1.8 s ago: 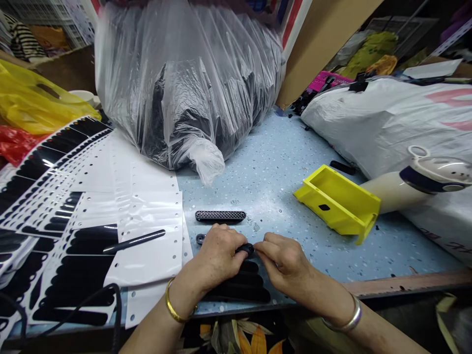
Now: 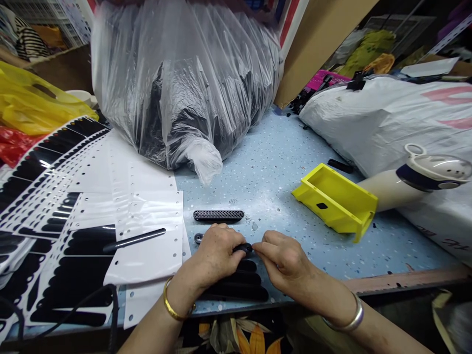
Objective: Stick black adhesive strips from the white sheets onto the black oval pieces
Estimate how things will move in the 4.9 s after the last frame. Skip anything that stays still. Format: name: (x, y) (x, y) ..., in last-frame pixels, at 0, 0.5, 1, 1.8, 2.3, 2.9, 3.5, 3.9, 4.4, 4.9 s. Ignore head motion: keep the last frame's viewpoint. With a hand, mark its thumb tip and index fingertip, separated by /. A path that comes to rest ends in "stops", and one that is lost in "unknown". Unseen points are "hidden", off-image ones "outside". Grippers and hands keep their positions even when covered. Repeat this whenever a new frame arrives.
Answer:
thin black pick tool: (254, 248) hidden hidden (257, 241) (270, 225) (279, 230) (291, 237) stops
left hand: (242, 252)/(245, 253) (240, 252)/(240, 257) (242, 253)/(241, 255) (242, 251)/(245, 248) (242, 251)/(245, 249) (243, 251)/(242, 248) (228, 246)/(228, 247) stops
right hand: (264, 248)/(255, 260) (262, 251)/(259, 262) (253, 246)/(260, 248) (266, 240)/(260, 246) (276, 228)/(267, 235) (247, 246)/(249, 249) (247, 242)/(249, 246) (244, 244)/(247, 251) (248, 239)/(252, 244) (248, 238)/(252, 244)

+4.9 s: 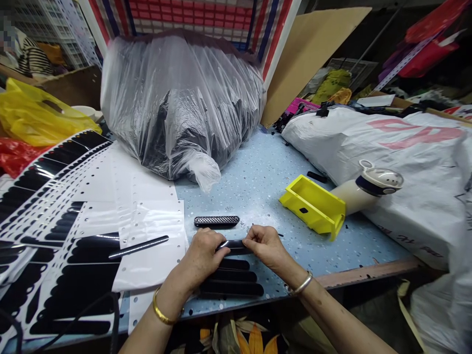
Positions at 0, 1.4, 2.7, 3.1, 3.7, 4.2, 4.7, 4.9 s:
glossy black oval piece: (227, 247) (229, 247) (212, 257) stops
textured black oval piece: (217, 220) (217, 220) (217, 220) (217, 220) (203, 222) (217, 218) stops
white backing sheet with one black strip: (150, 246) (150, 246) (155, 251) (152, 250) (71, 242) (53, 219) (65, 276) (65, 276)
white sheet full of black strips: (142, 305) (142, 305) (142, 305) (142, 305) (142, 305) (142, 305) (154, 251) (152, 254)
left hand: (225, 248)/(224, 250) (226, 247)/(226, 247) (142, 252)/(152, 240) (113, 277)/(114, 270) (60, 248)/(69, 257) (30, 222)/(42, 223) (95, 333)/(99, 313) (139, 336)/(132, 299)
right hand: (244, 241)/(248, 246) (240, 236)/(247, 249) (250, 234)/(242, 232) (211, 276)/(211, 246) (194, 227)/(191, 223) (201, 248)/(198, 250) (165, 320)/(151, 302) (165, 324)/(157, 315)

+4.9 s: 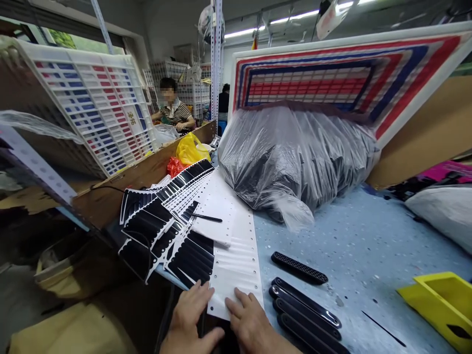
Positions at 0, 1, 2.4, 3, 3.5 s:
white sheet full of black strips: (235, 265) (167, 177) (220, 232) (220, 235) (214, 236)
left hand: (214, 328)/(216, 292) (116, 180)/(102, 177) (217, 259)/(217, 264) (208, 268)/(206, 277) (196, 265)/(193, 275)
right hand: (230, 339)/(223, 324) (243, 312)/(239, 318) (227, 262)/(224, 254) (218, 286)/(210, 268) (235, 279)/(221, 275)

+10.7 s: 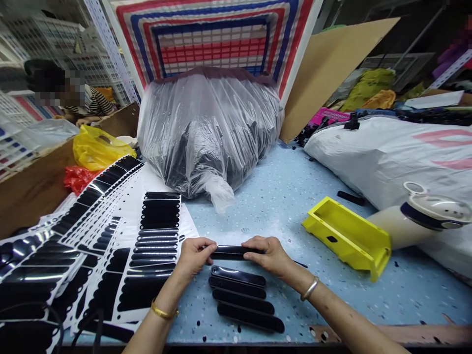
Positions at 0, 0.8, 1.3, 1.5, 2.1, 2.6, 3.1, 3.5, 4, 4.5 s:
thin black pick tool: (300, 264) (300, 264) (300, 264) (300, 264) (300, 264) (295, 262) (277, 263) (260, 260) (256, 259) (266, 258)
black adhesive strip: (233, 250) (234, 250) (236, 250) (238, 248) (239, 252) (236, 258) stops
left hand: (217, 245)/(218, 246) (219, 245)/(218, 246) (234, 256)/(232, 242) (239, 253)/(238, 248) (236, 256)/(235, 257) (236, 265)/(239, 258) (245, 267)/(246, 267) stops
right hand: (242, 254)/(238, 248) (244, 255)/(237, 250) (244, 255)/(238, 250) (243, 254)/(237, 250) (243, 258)/(239, 253) (291, 259)/(290, 260) (275, 263)/(267, 265) (267, 260)/(259, 269) (267, 259)/(262, 272) (259, 259)/(259, 269)

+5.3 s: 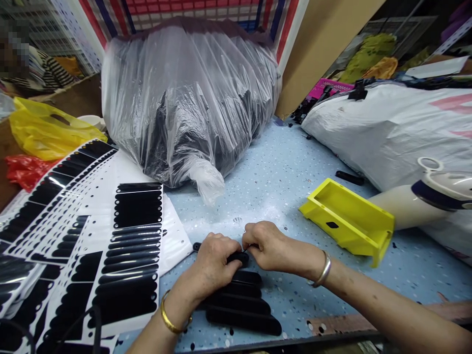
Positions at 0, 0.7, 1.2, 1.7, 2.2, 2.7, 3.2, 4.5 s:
thin black pick tool: (249, 247) (256, 241) (257, 252) (250, 253) (251, 253) (282, 238) (292, 248) (292, 248)
left hand: (235, 261)/(240, 260) (235, 262)/(241, 259) (236, 261)/(240, 258) (236, 261)/(239, 259) (238, 262)/(243, 260) (239, 262)/(245, 260) (240, 260)/(245, 259) (216, 253)/(219, 249)
right hand: (255, 248)/(248, 258) (256, 249)/(249, 256) (259, 252)/(252, 260) (254, 256)/(252, 261) (253, 258)/(251, 262) (282, 237)/(273, 233) (248, 257)/(252, 268) (246, 250)/(252, 259)

